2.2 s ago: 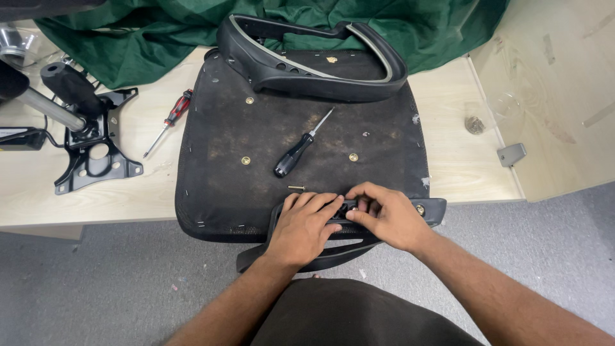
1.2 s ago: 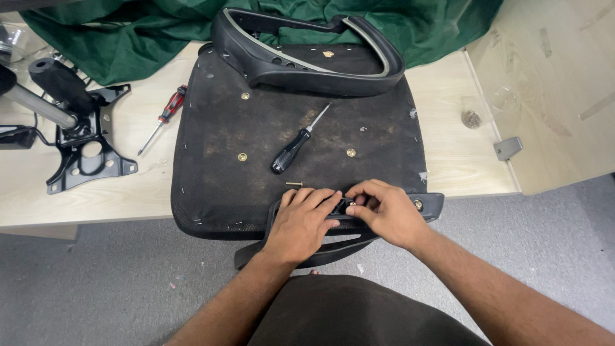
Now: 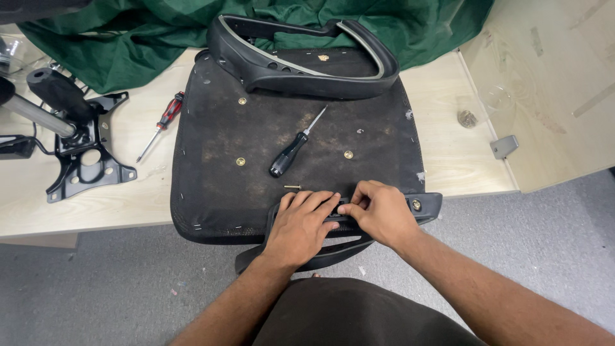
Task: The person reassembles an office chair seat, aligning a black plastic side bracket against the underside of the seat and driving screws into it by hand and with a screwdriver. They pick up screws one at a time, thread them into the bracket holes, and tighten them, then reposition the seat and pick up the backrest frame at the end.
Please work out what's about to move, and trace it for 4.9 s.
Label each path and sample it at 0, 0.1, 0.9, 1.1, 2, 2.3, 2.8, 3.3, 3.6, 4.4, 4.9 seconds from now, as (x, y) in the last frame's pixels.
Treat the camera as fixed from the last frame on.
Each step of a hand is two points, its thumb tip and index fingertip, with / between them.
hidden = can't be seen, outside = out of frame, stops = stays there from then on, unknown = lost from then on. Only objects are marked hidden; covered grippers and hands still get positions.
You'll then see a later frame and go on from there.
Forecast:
right hand: (341, 211)/(358, 209) (342, 213)/(353, 203) (345, 213)/(353, 207) (346, 214)/(366, 207) (344, 215)/(362, 206) (345, 212)/(360, 211) (343, 213)/(355, 204) (341, 217)/(356, 200) (344, 209)/(357, 206) (348, 208)/(345, 200) (342, 212)/(348, 201)

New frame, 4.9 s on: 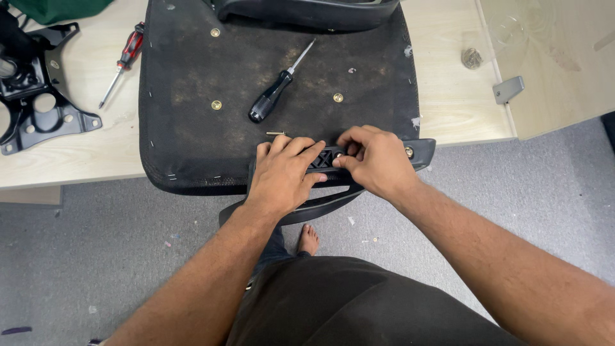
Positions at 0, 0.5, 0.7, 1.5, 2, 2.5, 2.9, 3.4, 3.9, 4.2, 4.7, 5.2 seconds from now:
right hand: (337, 164)/(343, 153) (331, 159)/(348, 159) (331, 162)/(346, 153) (349, 150)/(350, 146) (344, 154)/(342, 149) (342, 158)/(340, 152) (344, 158)/(339, 153) (337, 162)/(340, 148) (334, 160)/(345, 154) stops

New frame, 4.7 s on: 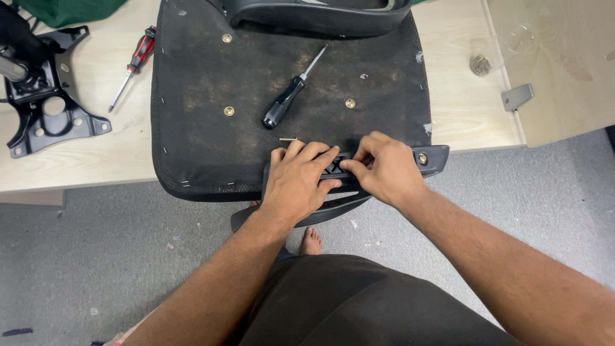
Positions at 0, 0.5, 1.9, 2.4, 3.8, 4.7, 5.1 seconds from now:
left hand: (338, 185)/(336, 151) (339, 185)/(336, 152) (339, 185)/(335, 151) (340, 185)/(335, 151) (339, 185)/(334, 149) (330, 191)/(323, 148) (327, 187)/(320, 152)
right hand: (346, 166)/(361, 163) (345, 167)/(361, 163) (362, 168)/(349, 166) (348, 171)/(360, 161) (349, 168)/(354, 160) (351, 166)/(355, 162) (353, 166)/(351, 155)

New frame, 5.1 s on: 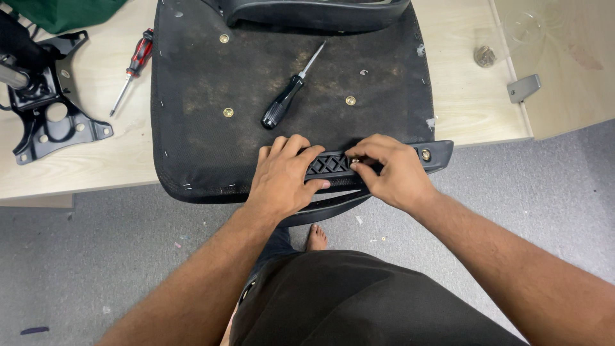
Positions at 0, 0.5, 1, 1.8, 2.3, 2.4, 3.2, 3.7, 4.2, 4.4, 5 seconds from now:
right hand: (353, 165)/(351, 153) (357, 167)/(352, 157) (358, 167)/(355, 155) (351, 164)/(359, 161) (347, 166)/(364, 163) (348, 166)/(364, 159) (349, 165)/(360, 160) (345, 165)/(360, 157) (347, 161)/(364, 162) (347, 170)/(359, 158) (347, 171)/(359, 158)

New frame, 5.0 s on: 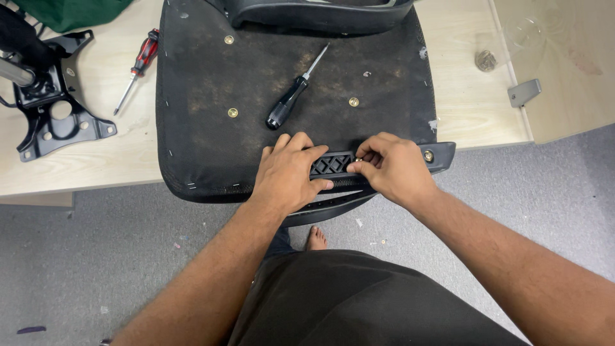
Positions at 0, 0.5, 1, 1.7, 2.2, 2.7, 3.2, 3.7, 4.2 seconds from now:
black-handled screwdriver: (294, 90) (288, 91) (386, 83) (420, 113) (410, 117) (401, 115) (369, 119) (360, 118) (369, 112)
left hand: (332, 189)/(323, 151) (280, 117)/(265, 96) (403, 108)/(373, 80) (348, 174)/(348, 145) (347, 174)/(347, 145) (347, 174)/(347, 145) (346, 176)/(347, 146) stops
right hand: (349, 171)/(361, 158) (372, 156)/(377, 139) (385, 107)/(380, 52) (407, 118)/(454, 67) (390, 128)/(429, 84) (380, 116)/(395, 72) (358, 125)/(363, 88) (358, 133)/(345, 99) (375, 126)/(362, 79)

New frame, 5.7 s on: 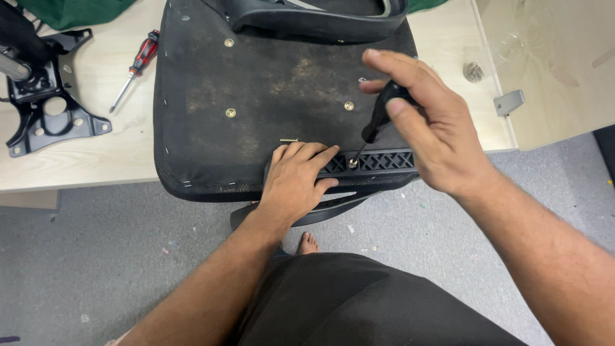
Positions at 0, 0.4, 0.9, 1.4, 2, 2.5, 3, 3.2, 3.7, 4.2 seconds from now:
black-handled screwdriver: (381, 113) (398, 121) (389, 114) (393, 111) (392, 117) (395, 110) stops
brass screw: (289, 140) (289, 140) (289, 140) (289, 140) (289, 139) (279, 153) (279, 168) stops
left hand: (336, 182)/(335, 148) (331, 184)/(329, 150) (332, 184)/(329, 150) (300, 184)/(280, 139) (284, 135)/(291, 122) (284, 159)/(285, 147) (280, 169)/(281, 161) (281, 175)/(283, 163) stops
right hand: (375, 118)/(383, 75) (369, 120)/(386, 78) (379, 115)/(390, 67) (383, 111)/(396, 63) (375, 114)/(400, 72) stops

